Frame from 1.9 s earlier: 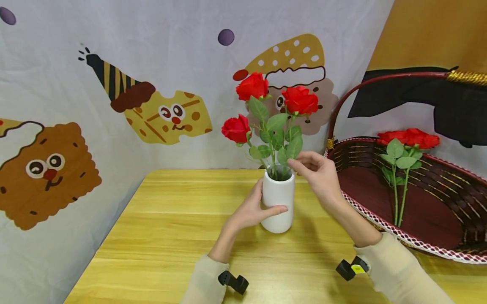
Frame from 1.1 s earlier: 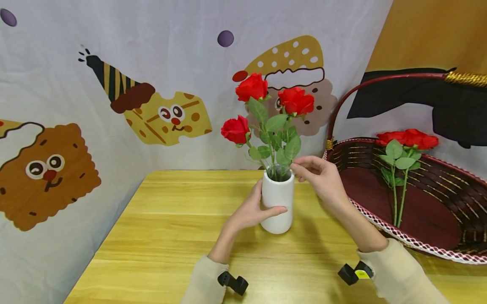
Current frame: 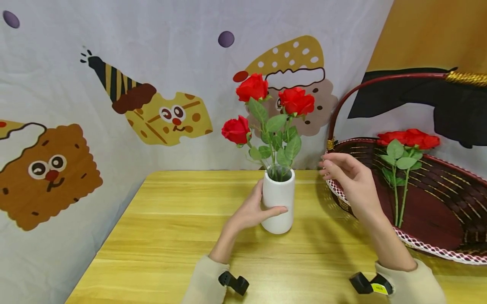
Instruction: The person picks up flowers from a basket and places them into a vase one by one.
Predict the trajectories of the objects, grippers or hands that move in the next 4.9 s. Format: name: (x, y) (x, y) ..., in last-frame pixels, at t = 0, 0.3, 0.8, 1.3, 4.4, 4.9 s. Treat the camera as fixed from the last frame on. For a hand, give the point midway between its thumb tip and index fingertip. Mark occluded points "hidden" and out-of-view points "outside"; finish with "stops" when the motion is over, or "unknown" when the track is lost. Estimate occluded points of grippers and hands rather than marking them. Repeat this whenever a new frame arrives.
right hand: (326, 161) (340, 159) (369, 153) (395, 147) unknown

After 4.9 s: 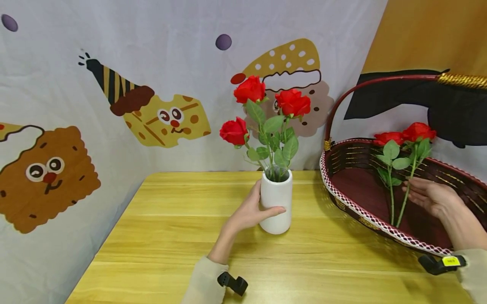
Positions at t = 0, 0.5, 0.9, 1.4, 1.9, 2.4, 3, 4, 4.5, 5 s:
red rose with leafy stem: hidden (416, 168) (420, 165) (422, 160) (430, 153) (427, 150) (420, 149) (395, 152) (383, 150) (376, 141)

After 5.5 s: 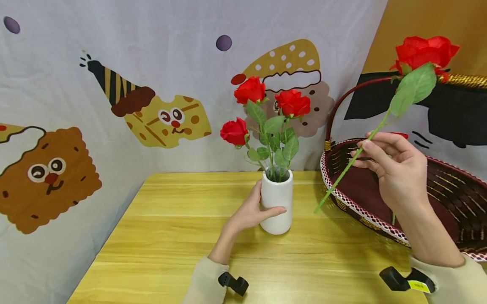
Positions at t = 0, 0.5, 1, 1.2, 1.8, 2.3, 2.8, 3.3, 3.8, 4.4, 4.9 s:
red rose with leafy stem: (384, 119) (386, 104) (379, 103) (376, 102) (349, 117) (335, 129) (324, 136) (319, 139) (319, 140) stops
right hand: (369, 141) (362, 130) (355, 125) (352, 125) (331, 139) (320, 147) (311, 154) (304, 160) (303, 159) (301, 160) (308, 154)

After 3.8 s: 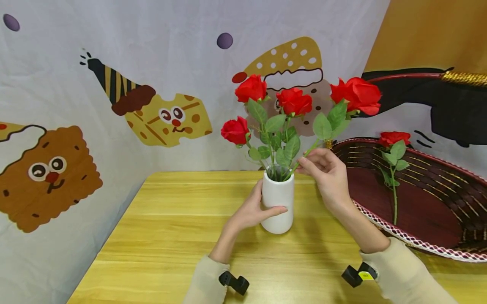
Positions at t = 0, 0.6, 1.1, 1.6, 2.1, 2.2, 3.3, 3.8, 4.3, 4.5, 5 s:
red rose with leafy stem: (320, 139) (318, 141) (318, 141) (314, 142) (306, 146) (306, 147) (300, 150) (299, 151) stops
right hand: (305, 159) (303, 160) (309, 153) (308, 155) (301, 163) (300, 164) (294, 170) (295, 172) (299, 172) (303, 171) (314, 168)

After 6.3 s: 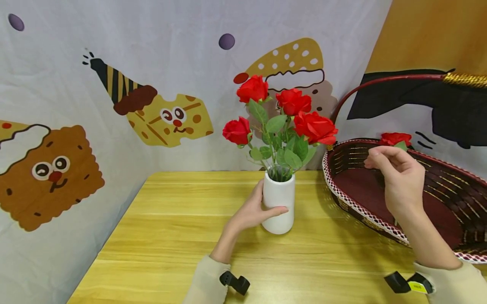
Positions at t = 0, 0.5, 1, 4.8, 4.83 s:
right hand: (374, 152) (391, 146) (398, 146) unknown

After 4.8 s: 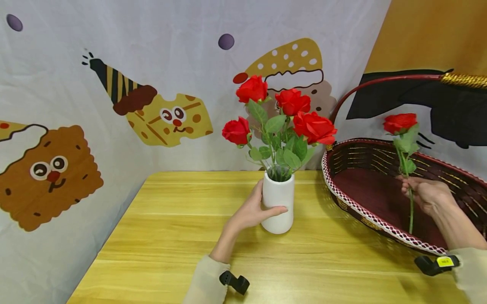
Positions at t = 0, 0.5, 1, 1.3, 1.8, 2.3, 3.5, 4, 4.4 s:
red rose with leafy stem: hidden (411, 165) (421, 158) (430, 152) (432, 147) (422, 143) (394, 150) (381, 148) (385, 142)

